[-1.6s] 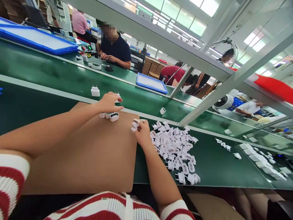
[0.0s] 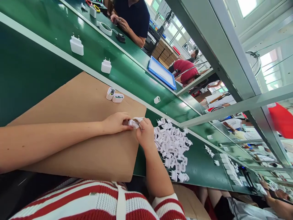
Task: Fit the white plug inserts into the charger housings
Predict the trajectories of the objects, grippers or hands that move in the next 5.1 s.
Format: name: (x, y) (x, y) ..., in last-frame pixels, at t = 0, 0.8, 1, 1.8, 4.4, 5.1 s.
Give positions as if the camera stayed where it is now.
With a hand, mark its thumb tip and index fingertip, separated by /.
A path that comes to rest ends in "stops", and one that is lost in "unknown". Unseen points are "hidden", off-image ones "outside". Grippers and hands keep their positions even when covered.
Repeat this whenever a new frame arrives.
white charger housing: (133, 123) (131, 120) (128, 118) (140, 108) (91, 55) (91, 55)
white charger housing: (157, 100) (157, 100) (157, 100) (157, 100) (139, 115) (134, 123)
white plug insert: (136, 122) (136, 117) (136, 118) (156, 112) hidden hidden
white plug insert: hidden hidden hidden hidden (147, 114) (137, 122)
left hand: (134, 127)/(130, 126) (135, 127)/(130, 123) (136, 125)/(135, 117) (157, 118)/(157, 111) (134, 118)/(137, 108) (136, 129)/(133, 126)
right hand: (140, 126)/(134, 122) (137, 124)/(134, 125) (140, 117)/(144, 110) (160, 117)/(160, 112) (147, 113)/(148, 111) (140, 125)/(135, 119)

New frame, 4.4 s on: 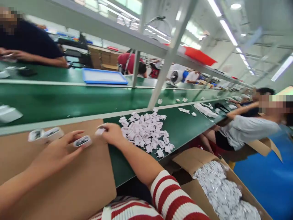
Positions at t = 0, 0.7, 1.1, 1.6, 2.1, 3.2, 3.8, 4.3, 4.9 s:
white charger housing: (82, 142) (36, 170) (31, 173) (66, 139) (37, 124) hidden hidden hidden hidden
white charger housing: (37, 136) (37, 136) (37, 136) (37, 136) hidden hidden (83, 155) (84, 156) (89, 154)
white plug insert: (100, 131) (89, 148) (88, 147) (86, 130) hidden hidden hidden hidden hidden
white plug insert: hidden hidden hidden hidden hidden (93, 149) (84, 148) (78, 156) (77, 156)
left hand: (83, 147)/(83, 134) (89, 156)/(89, 154) (89, 156)/(88, 156) (89, 136)/(89, 134) (72, 122)/(63, 114) (60, 168)/(67, 149) (81, 160)/(84, 147) (79, 162)/(81, 159) (79, 163)/(78, 163)
right hand: (98, 131)/(99, 128) (94, 148)/(84, 147) (96, 149)/(90, 152) (104, 130)/(109, 121) (120, 133)/(115, 134) (92, 152)/(91, 145) (80, 151)/(84, 141) (80, 157)/(76, 152) (84, 156)/(76, 159)

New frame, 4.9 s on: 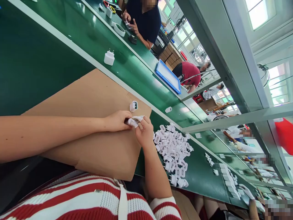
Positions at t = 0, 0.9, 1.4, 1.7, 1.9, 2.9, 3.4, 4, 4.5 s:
white charger housing: (131, 122) hidden hidden hidden (106, 55) stops
white charger housing: (134, 106) (134, 106) (134, 106) (134, 106) (139, 102) (134, 118) (134, 119) stops
white plug insert: hidden hidden hidden (153, 118) (148, 117) (144, 123) (145, 119) (141, 123) (140, 121)
right hand: (138, 125)/(133, 122) (147, 130)/(153, 120) (153, 128)/(155, 124) (150, 119)/(152, 114) (143, 119)/(147, 114) (148, 122)/(147, 115) (145, 122)/(144, 115) (141, 123)/(141, 116) (143, 120)/(142, 119)

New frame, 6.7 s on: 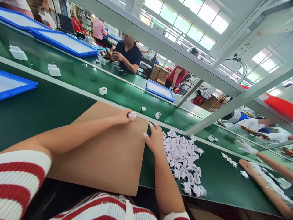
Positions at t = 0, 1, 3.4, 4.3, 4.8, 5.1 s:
white charger housing: (132, 115) (94, 82) stops
white charger housing: (103, 91) (100, 77) hidden (126, 123) stops
white charger housing: (158, 115) (158, 115) (158, 115) (123, 95) (128, 108) (133, 138)
white plug insert: hidden hidden hidden (152, 126) (152, 126) (143, 131)
left hand: (133, 121)/(134, 117) (103, 79)/(98, 88) unknown
right hand: (146, 134)/(149, 123) (140, 135)/(140, 129) (142, 131)/(143, 128) (151, 123)/(148, 122) (150, 124)/(151, 123) (141, 130)/(143, 127)

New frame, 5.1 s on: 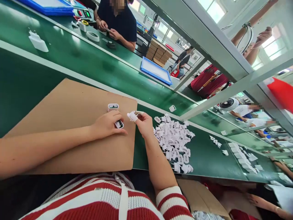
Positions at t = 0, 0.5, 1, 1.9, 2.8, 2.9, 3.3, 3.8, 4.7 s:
white charger housing: (113, 108) (113, 108) (113, 108) (113, 108) (113, 108) (113, 108) (113, 108) (119, 118) (116, 121)
white charger housing: (119, 124) (116, 123) (114, 122) (116, 122) (109, 80) (108, 75) (94, 72) stops
white plug insert: (132, 116) (126, 120) (123, 123) (124, 121) hidden hidden hidden hidden hidden
white plug insert: hidden hidden hidden hidden (134, 117) (135, 115) (131, 118) (129, 117) (119, 119)
left hand: (128, 133)/(122, 124) (119, 132)/(126, 120) (120, 129)/(118, 127) (121, 128)/(115, 128) unknown
right hand: (130, 115)/(132, 112) (123, 121)/(125, 117) (123, 122)/(121, 118) (125, 125)/(121, 125) (131, 116)/(135, 112) (132, 113)/(133, 111) (129, 117)/(131, 113) (127, 117)/(128, 113) (125, 121)/(120, 123)

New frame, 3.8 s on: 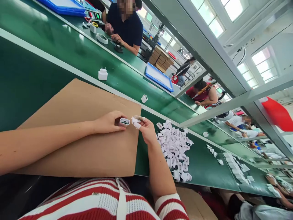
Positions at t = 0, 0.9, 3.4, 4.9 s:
white charger housing: (125, 122) (120, 125) hidden (65, 52)
white charger housing: (144, 98) (144, 98) (133, 119) (124, 122)
white plug insert: (136, 122) (126, 123) hidden hidden
left hand: (126, 128)/(127, 121) (125, 130)/(123, 128) (127, 122)/(129, 118) (127, 127)/(126, 126)
right hand: (134, 122)/(135, 118) (131, 126)/(126, 127) unknown

